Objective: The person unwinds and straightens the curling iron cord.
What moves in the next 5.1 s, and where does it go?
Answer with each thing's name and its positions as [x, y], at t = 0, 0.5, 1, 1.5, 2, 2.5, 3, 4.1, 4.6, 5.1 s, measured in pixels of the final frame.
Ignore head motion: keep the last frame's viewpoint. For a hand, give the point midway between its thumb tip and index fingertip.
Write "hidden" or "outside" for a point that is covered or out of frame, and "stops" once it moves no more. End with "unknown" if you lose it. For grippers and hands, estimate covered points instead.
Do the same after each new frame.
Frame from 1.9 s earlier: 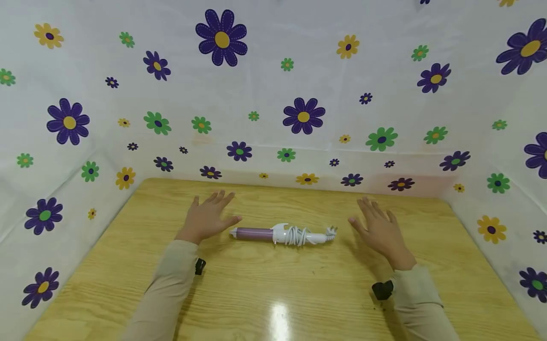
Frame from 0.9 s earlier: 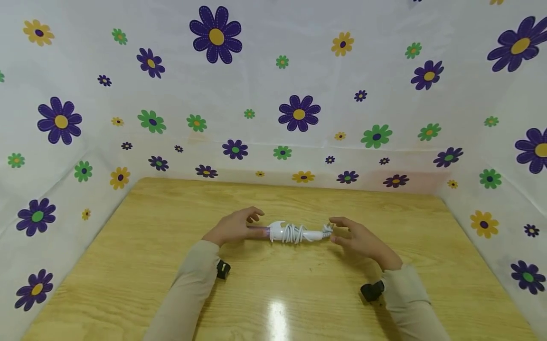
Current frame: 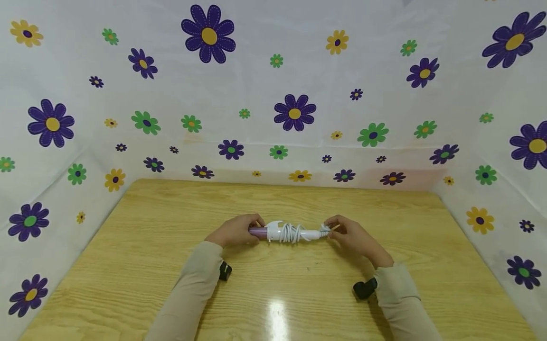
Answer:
right hand: [326, 228] [326, 229] [327, 228] [327, 230] [327, 237] [323, 239] [321, 238] [322, 240] [318, 236] [318, 230]

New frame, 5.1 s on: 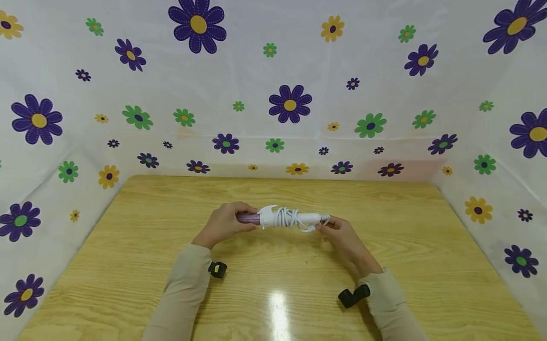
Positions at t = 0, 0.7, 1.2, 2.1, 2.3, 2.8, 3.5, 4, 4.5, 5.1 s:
purple and white curling iron with cord: [274, 218] [273, 217] [272, 215] [268, 214] [266, 214] [265, 216] [262, 216] [257, 214] [257, 214] [255, 218]
left hand: [260, 218] [260, 221] [259, 218] [255, 217] [253, 217] [252, 219] [250, 219] [246, 217] [246, 218] [244, 221]
right hand: [316, 223] [315, 222] [313, 223] [316, 222] [319, 220] [330, 203] [340, 208] [343, 217] [343, 210] [347, 192]

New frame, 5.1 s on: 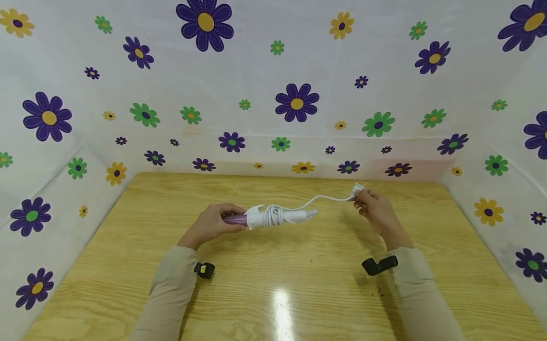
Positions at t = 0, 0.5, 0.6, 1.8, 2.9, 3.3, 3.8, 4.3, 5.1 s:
right hand: [353, 192] [362, 191] [363, 197] [369, 223] [361, 228] [350, 215] [320, 208] [298, 215] [300, 222]

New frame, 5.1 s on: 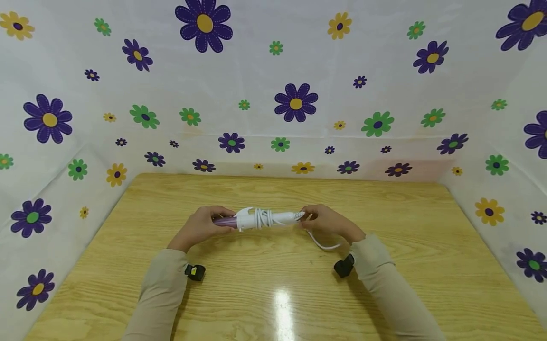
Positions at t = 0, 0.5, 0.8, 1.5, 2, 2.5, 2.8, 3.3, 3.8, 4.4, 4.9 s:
right hand: [300, 222] [303, 221] [305, 214] [319, 222] [331, 232] [339, 230] [344, 228] [346, 225] [351, 216] [361, 205] [372, 220]

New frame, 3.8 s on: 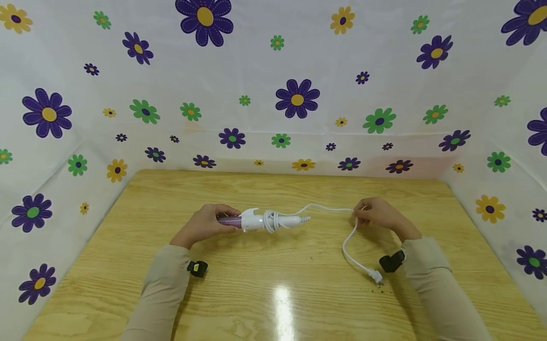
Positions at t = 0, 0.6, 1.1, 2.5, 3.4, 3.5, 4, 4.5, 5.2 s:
right hand: [352, 213] [362, 202] [372, 217] [315, 209] [294, 231] [294, 233] [297, 238] [302, 226] [307, 207]

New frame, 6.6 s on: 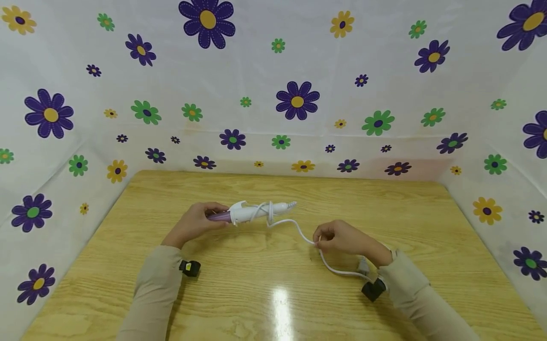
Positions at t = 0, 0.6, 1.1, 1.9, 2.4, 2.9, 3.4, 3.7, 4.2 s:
right hand: [314, 243] [316, 239] [322, 229] [319, 208] [298, 207] [299, 208] [303, 201] [304, 209] [303, 233]

